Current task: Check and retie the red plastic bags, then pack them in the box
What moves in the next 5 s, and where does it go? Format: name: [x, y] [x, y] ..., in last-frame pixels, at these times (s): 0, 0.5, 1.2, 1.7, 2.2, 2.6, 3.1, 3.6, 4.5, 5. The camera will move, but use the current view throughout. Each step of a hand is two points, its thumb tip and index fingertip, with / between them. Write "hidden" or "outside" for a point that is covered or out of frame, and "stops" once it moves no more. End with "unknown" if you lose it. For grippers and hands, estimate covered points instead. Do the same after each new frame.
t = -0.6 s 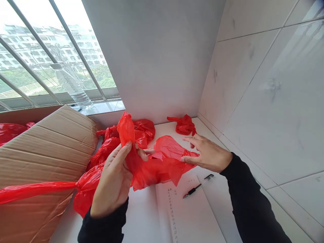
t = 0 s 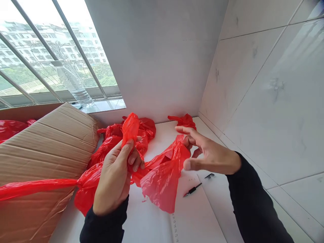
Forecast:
torn red plastic bag: [158, 170] [157, 162] [155, 161] [163, 160] [172, 172] [164, 174] [160, 171] [163, 175] [170, 177] [159, 176]
left hand: [134, 139]/[135, 151] [140, 142]/[135, 153] [172, 168]/[169, 175] [157, 148]/[153, 164] [163, 154]/[162, 160] [151, 143]/[154, 147] [148, 143]/[153, 144] [143, 141]/[148, 143] unknown
right hand: [179, 165]/[176, 133] [182, 133]/[183, 142] [160, 171]/[153, 174] [178, 134]/[175, 139] [180, 143]/[177, 148] [181, 133]/[179, 138] [173, 155]/[171, 147] [170, 159]/[168, 147] [168, 155]/[162, 141] [162, 168]/[156, 162]

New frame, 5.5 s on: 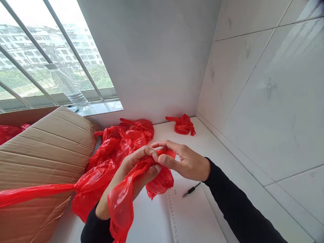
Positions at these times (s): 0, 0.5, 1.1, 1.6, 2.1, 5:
torn red plastic bag: [158, 177] [157, 182] [157, 175] [159, 171] [142, 157] hidden
small red plastic bag: [183, 125] [183, 125] [183, 125] [183, 125] [183, 125] [164, 158]
left hand: [163, 162]/[157, 162] [155, 160]/[155, 155] [155, 159]/[158, 153] [146, 150]/[152, 142] [118, 146]/[116, 154] unknown
right hand: [157, 161]/[151, 148] [155, 171]/[167, 165] [160, 150]/[160, 155] [167, 142]/[166, 140] [174, 134]/[170, 134] [173, 138]/[173, 140]

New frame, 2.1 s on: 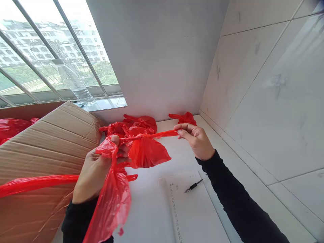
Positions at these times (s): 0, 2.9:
small red plastic bag: [186, 119] [168, 153]
right hand: [177, 130]/[174, 130] [177, 134]/[177, 136]

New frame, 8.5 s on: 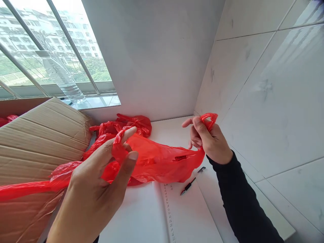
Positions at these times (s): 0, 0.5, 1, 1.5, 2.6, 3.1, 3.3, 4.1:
small red plastic bag: [162, 162] [180, 170] [164, 176] [166, 173] [160, 179] [156, 181] [162, 177] [157, 170]
left hand: [138, 158]/[136, 134] [174, 169]/[175, 149] [148, 143]/[140, 160] [178, 167]/[179, 154] [165, 145]/[164, 166] [165, 164]/[170, 153] [158, 160]/[164, 148] [145, 168]/[157, 137]
right hand: [195, 119]/[184, 129] [174, 145]/[174, 142] [190, 124]/[178, 136] [163, 159]/[150, 148] [167, 148]/[177, 149] [165, 140]/[154, 138] [161, 146]/[153, 150] [162, 142]/[164, 143]

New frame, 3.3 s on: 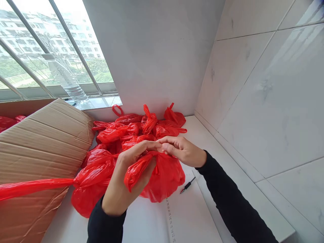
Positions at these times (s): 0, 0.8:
small red plastic bag: [162, 175] [157, 169]
left hand: [158, 159]/[164, 148] [145, 166]/[157, 137]
right hand: [161, 146]/[154, 149] [162, 141]/[164, 143]

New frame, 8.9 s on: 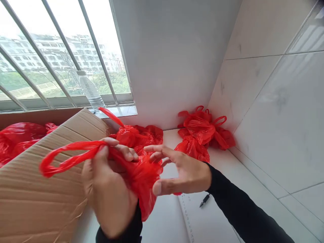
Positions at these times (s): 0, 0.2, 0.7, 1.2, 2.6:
knotted red plastic bag with long loop handle: hidden [162, 182] [188, 142] [172, 136] [172, 139]
right hand: [150, 183]/[142, 151] [162, 173]/[156, 155] [207, 123]/[201, 125] [182, 145]/[176, 136] [180, 141]/[177, 143]

